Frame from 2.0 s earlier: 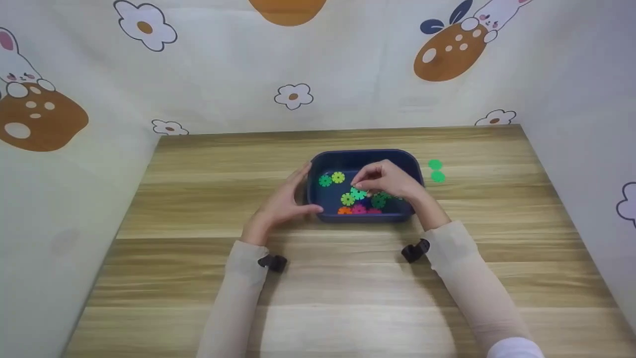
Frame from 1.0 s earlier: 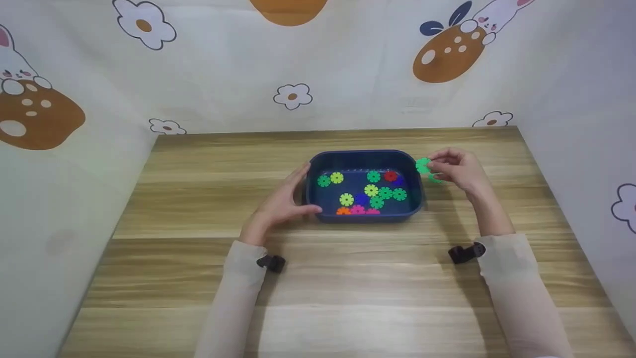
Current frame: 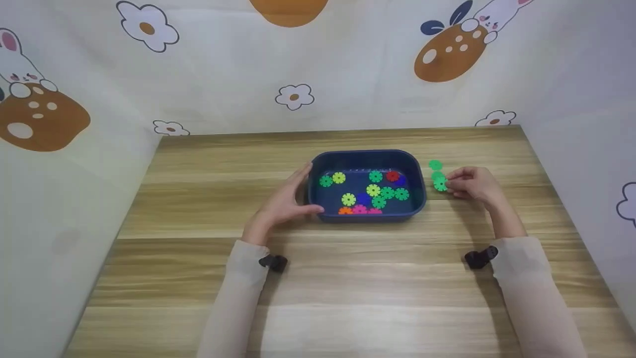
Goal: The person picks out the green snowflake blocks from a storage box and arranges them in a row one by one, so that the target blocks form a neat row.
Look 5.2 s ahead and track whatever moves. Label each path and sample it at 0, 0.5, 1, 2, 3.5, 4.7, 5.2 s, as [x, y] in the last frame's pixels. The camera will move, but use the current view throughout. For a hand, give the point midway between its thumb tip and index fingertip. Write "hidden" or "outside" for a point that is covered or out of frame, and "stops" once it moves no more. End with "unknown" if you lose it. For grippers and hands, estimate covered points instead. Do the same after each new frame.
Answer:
green snowflake block: [326, 181] [326, 181] [326, 181] [326, 181] [326, 181] [324, 186] [321, 197]
right hand: [442, 184] [443, 190] [444, 191] [445, 177] [360, 169] [324, 187] [321, 197]

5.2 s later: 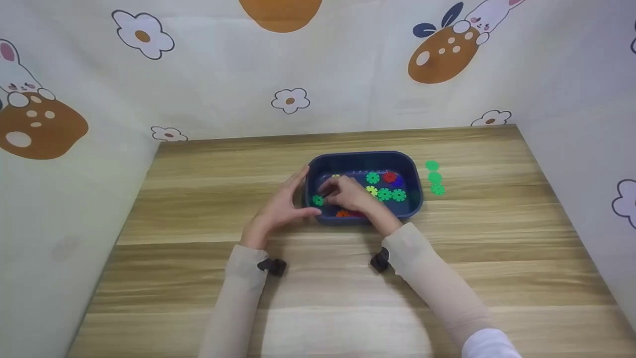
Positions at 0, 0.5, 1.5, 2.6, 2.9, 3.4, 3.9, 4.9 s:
green snowflake block: [318, 200] [320, 202] [323, 205] [350, 177] [362, 170] [386, 163] [409, 163] [432, 178]
right hand: [318, 199] [314, 213] [321, 203] [348, 176] [361, 169] [385, 162] [409, 162] [431, 176]

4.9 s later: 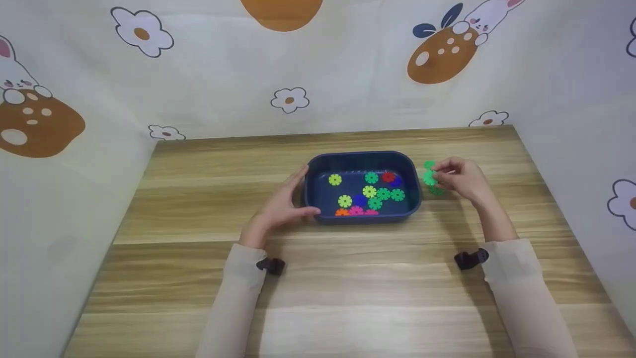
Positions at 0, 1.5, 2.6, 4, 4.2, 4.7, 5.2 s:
green snowflake block: [430, 178] [440, 200] stops
right hand: [430, 176] [441, 202] [439, 181] [366, 198] [366, 200] [365, 210] [367, 214]

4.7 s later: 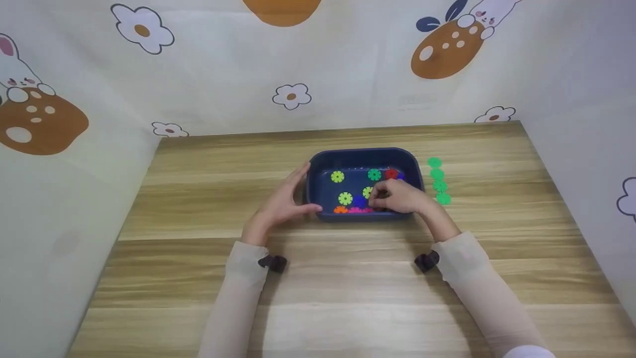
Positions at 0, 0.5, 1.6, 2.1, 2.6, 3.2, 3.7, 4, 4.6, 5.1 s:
green snowflake block: [374, 205] [372, 207] [377, 190] [394, 178] [411, 172] [430, 173] [437, 178] [439, 181] [441, 190] [444, 203]
right hand: [367, 208] [369, 212] [371, 190] [388, 177] [405, 171] [425, 170] [433, 175] [435, 179] [439, 188] [443, 200]

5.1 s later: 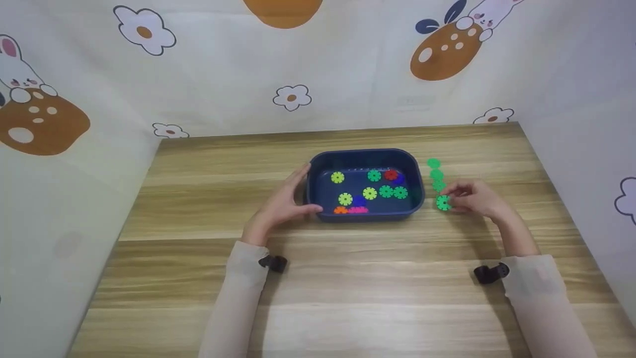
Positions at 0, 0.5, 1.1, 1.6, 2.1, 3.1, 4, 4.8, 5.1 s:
green snowflake block: [374, 176] [374, 176] [374, 176] [374, 176] [374, 176] [373, 175] [372, 181] [394, 143] [413, 132]
right hand: [442, 201] [447, 210] [447, 212] [447, 209] [424, 181] [370, 176] [366, 180] [393, 141] [413, 133]

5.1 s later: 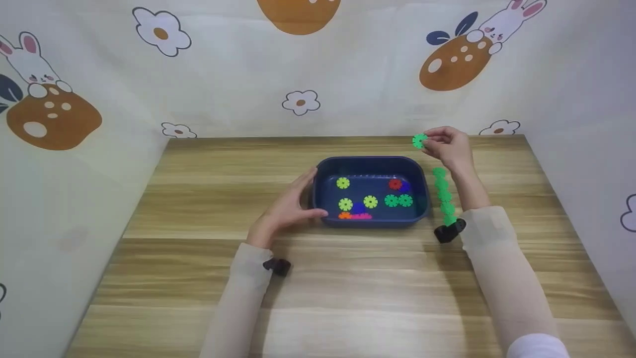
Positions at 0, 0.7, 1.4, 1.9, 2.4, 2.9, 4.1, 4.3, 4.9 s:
green snowflake block: [420, 141] [438, 150] [441, 160] stops
green snowflake block: [392, 201] [392, 201] [392, 201] [392, 201] [392, 201] [392, 201] [392, 201] [392, 201] [379, 197]
right hand: [419, 142] [439, 153] [442, 162] [442, 161] [443, 161] [443, 156] [398, 169] [386, 177] [369, 188]

